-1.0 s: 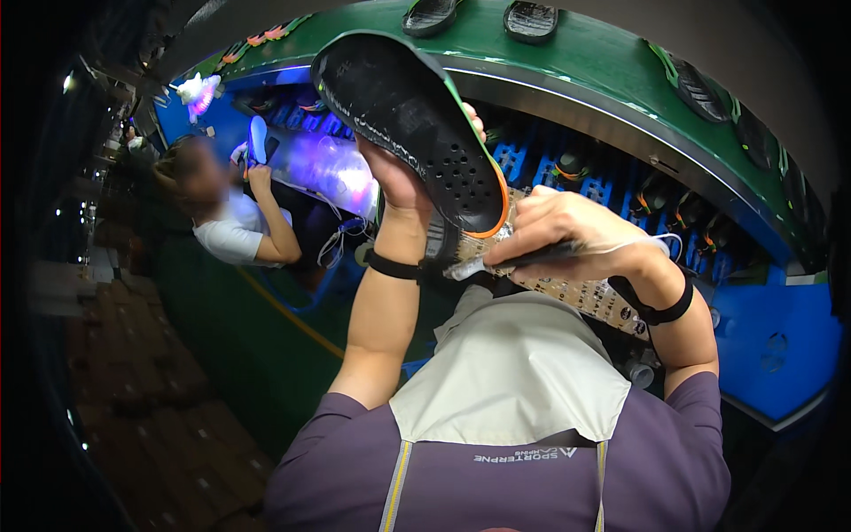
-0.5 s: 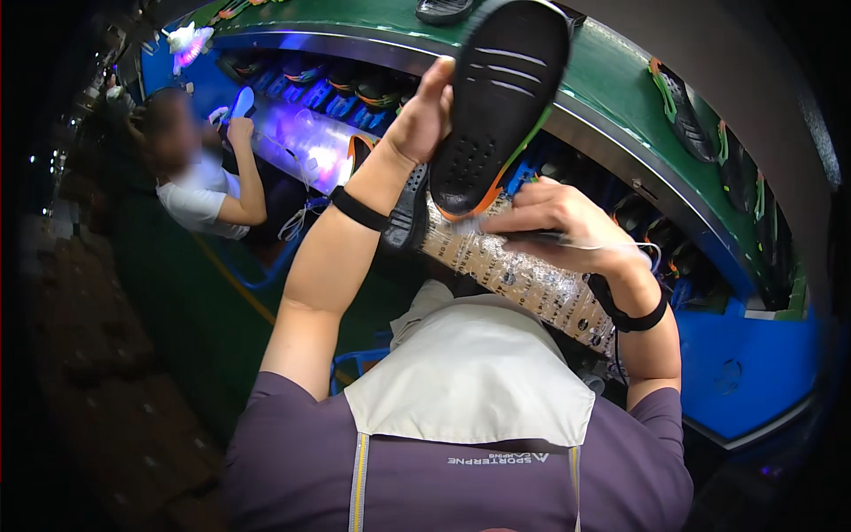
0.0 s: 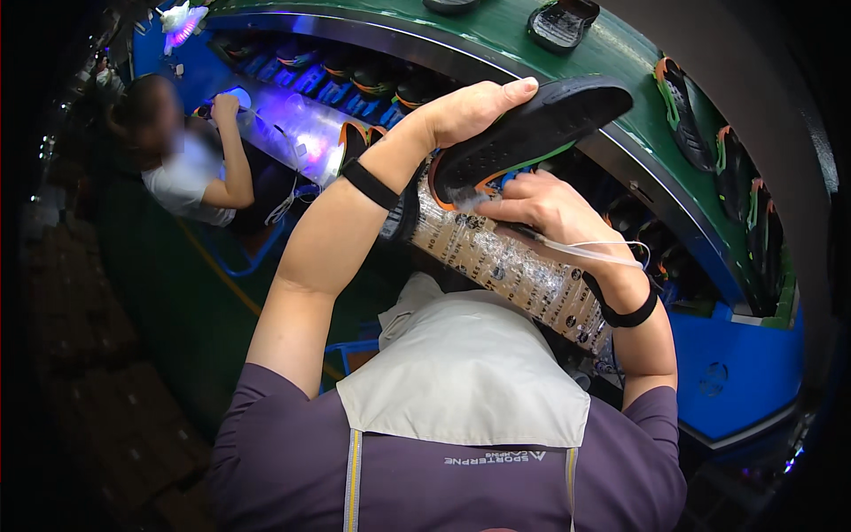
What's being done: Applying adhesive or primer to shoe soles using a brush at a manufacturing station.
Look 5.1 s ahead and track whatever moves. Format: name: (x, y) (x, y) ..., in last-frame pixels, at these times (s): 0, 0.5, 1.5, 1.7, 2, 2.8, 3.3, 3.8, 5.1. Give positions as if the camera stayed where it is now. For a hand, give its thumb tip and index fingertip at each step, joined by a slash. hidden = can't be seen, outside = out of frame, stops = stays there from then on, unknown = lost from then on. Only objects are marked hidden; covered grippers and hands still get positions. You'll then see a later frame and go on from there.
black shoe sole with orange and green trim: (529, 137) (415, 210) (471, 203) (461, 183) (473, 191) (434, 165) (409, 138) (389, 110) (455, 143)
glue brush with feed tubes: (519, 223) (559, 209) (494, 180) (488, 249) (508, 142) (453, 194) (451, 233) (459, 242) (482, 244)
left hand: (525, 83)/(533, 124) (377, 199)/(426, 211) (439, 197)/(480, 194) (433, 181)/(485, 183) (433, 184)/(487, 174) (398, 170)/(451, 156) (364, 153)/(434, 133) (337, 129)/(433, 111) (420, 110)/(456, 126)
right hand: (501, 233)/(479, 209) (553, 212)/(547, 202) (480, 175)/(482, 164) (474, 248)/(474, 242) (493, 141)/(498, 116) (441, 203)/(425, 181) (438, 240)/(413, 220) (449, 257)/(426, 232) (464, 248)/(445, 226)

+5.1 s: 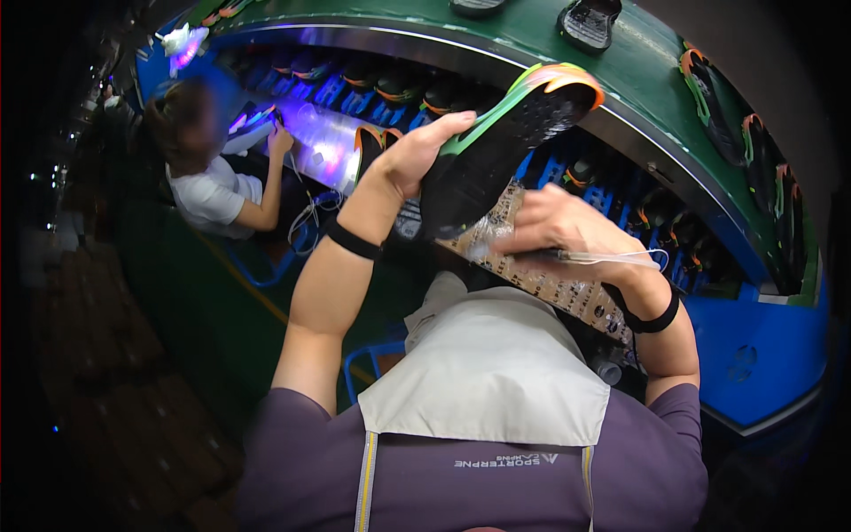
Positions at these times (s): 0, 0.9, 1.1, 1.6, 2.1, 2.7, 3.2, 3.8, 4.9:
black shoe sole with orange and green trim: (503, 149) (483, 161) (475, 157) (452, 156) (429, 108) hidden hidden hidden hidden
glue brush with feed tubes: (539, 253) (562, 141) (547, 163) (535, 200) (569, 210) (571, 208) (572, 199) (566, 192) (569, 172)
left hand: (465, 116)/(502, 131) (446, 164)/(490, 159) (441, 162)/(482, 155) (413, 158)/(457, 154) (372, 91)/(451, 93) outside (408, 5)/(408, 1) (307, 0)/(302, 2) (364, 79)/(367, 67)
right hand: (521, 257)/(501, 236) (548, 143)/(541, 129) (536, 164)/(524, 151) (527, 204)/(517, 194) (563, 214)/(558, 203) (566, 213)/(564, 203) (567, 201)/(567, 192) (558, 193)/(559, 189) (571, 173)/(565, 165)

